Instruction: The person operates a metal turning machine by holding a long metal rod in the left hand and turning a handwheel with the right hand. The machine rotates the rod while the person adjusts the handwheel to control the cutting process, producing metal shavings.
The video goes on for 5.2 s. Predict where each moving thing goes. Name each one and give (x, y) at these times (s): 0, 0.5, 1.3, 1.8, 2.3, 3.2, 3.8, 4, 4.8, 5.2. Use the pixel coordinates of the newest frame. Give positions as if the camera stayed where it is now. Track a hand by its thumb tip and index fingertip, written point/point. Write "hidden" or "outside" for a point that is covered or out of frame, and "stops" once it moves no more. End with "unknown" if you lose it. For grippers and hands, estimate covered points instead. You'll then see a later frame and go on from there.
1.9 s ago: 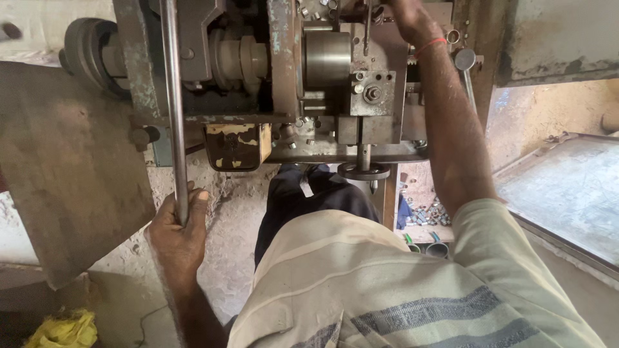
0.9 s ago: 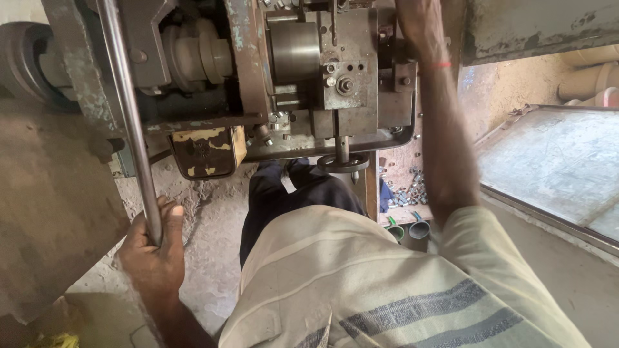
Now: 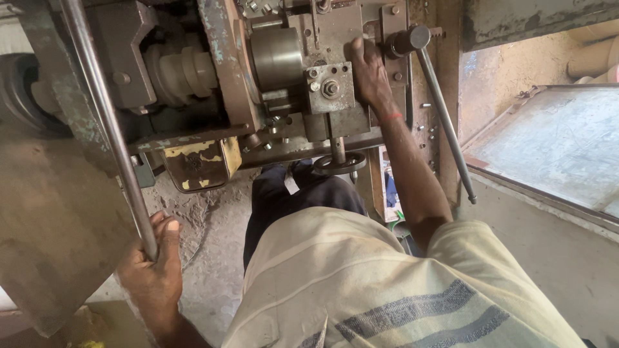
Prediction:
long steel clamping lever: (109, 126) (112, 114) (257, 94) (390, 106) (404, 123) (105, 161) (84, 135) (90, 123) (59, 156) (60, 145)
steel feed lever with round hub: (445, 116) (445, 116) (445, 116) (445, 116) (445, 116) (433, 104) (444, 124) (441, 106) stops
left hand: (172, 224)/(163, 220) (163, 220)/(141, 216) (164, 172)/(176, 177) (270, 138)/(278, 140) (300, 134)/(304, 137) (35, 313)/(59, 293) outside/(12, 271) outside/(12, 254) outside (10, 273)/outside
right hand: (353, 33)/(354, 44) (368, 69)/(370, 58) (569, 229)/(567, 220) unknown

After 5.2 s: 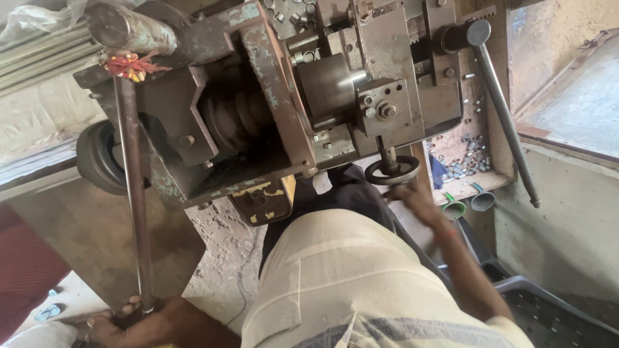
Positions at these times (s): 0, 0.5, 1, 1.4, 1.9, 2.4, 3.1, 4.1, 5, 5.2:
left hand: (127, 306)/(102, 317) (125, 303)/(96, 316) (114, 317)/(104, 313) (95, 325)/(111, 313) (96, 325)/(108, 313) (96, 324)/(105, 317) (132, 308)/(107, 313) (91, 326)/(100, 318) stops
right hand: (396, 190)/(390, 197) (402, 183)/(392, 187) (372, 192)/(370, 189) (420, 168)/(401, 174) (436, 160)/(412, 182) (433, 157)/(412, 182) (375, 187)/(373, 184) (406, 175)/(403, 172) (432, 156)/(412, 181) (411, 170)/(398, 187)

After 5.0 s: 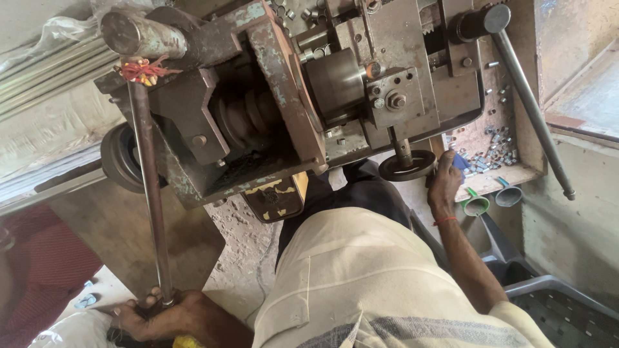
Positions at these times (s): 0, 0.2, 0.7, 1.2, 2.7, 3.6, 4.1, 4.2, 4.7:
left hand: (118, 312)/(127, 307) (120, 312)/(124, 306) (119, 311)/(123, 309) (177, 290)/(151, 307) (123, 311)/(130, 306) (177, 293)/(149, 309) (122, 313)/(125, 309) (129, 315)/(122, 313) (119, 313)/(128, 307)
right hand: (453, 151)/(433, 177) (430, 166)/(417, 184) (406, 182)/(402, 186) (395, 169)/(390, 163) (440, 158)/(426, 179) (413, 169)/(413, 156) (412, 169)/(410, 164) (387, 179)/(389, 177) (451, 153)/(432, 175)

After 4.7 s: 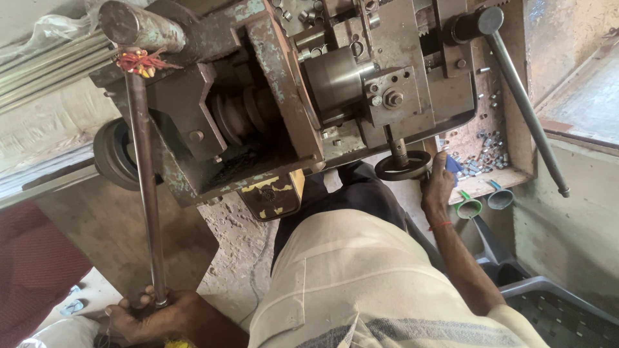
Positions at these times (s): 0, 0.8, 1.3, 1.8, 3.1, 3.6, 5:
left hand: (110, 314)/(120, 307) (112, 310)/(121, 306) (170, 292)/(138, 306) (111, 311)/(120, 307) (113, 313)/(118, 307) (163, 294)/(132, 312) (114, 314)/(120, 305)
right hand: (445, 153)/(426, 175) (419, 168)/(416, 172) (406, 167)/(406, 160) (410, 170)/(407, 166) (380, 171)/(384, 164) (398, 168)/(398, 162) (450, 152)/(428, 176)

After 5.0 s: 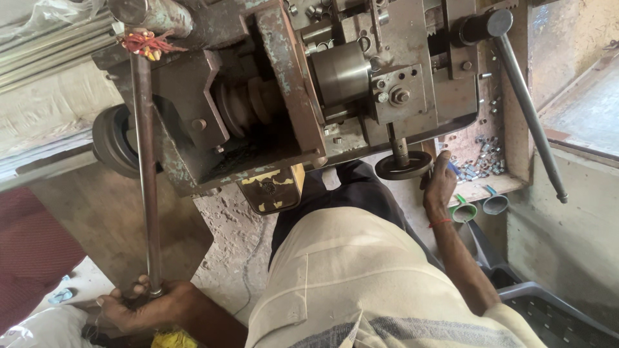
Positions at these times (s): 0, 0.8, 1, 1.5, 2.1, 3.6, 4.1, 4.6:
left hand: (104, 305)/(111, 295) (146, 280)/(116, 299) (138, 303)/(125, 298) (113, 308)/(106, 298) (141, 293)/(116, 297) (117, 308)/(108, 299) (108, 308)/(111, 299) (119, 299)/(102, 302)
right hand: (449, 154)/(426, 177) (380, 190)/(371, 181) (409, 170)/(404, 162) (409, 169)/(415, 161) (448, 154)/(422, 171) (395, 184)/(394, 177) (416, 170)/(407, 184) (449, 155)/(426, 180)

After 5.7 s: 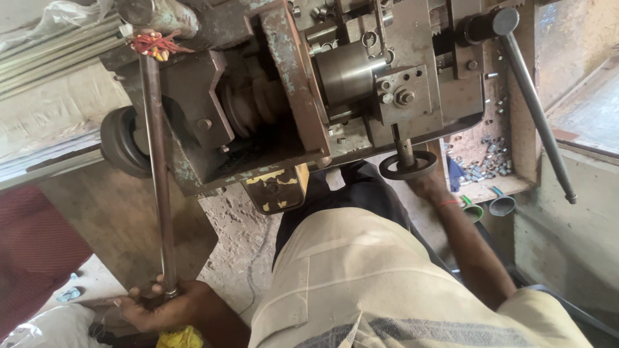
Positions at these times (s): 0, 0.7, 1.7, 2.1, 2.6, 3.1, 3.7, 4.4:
left hand: (161, 281)/(134, 302) (140, 285)/(114, 299) (143, 285)/(117, 293) (144, 278)/(116, 296) (139, 291)/(115, 298) (117, 309)/(122, 298) (145, 288)/(119, 301) (116, 308)/(122, 297)
right hand: (400, 170)/(400, 163) (405, 178)/(399, 182) (385, 170)/(387, 168) (388, 183)/(391, 185) (398, 186)/(393, 187) (420, 172)/(410, 180) (455, 154)/(433, 177) (409, 192)/(403, 197)

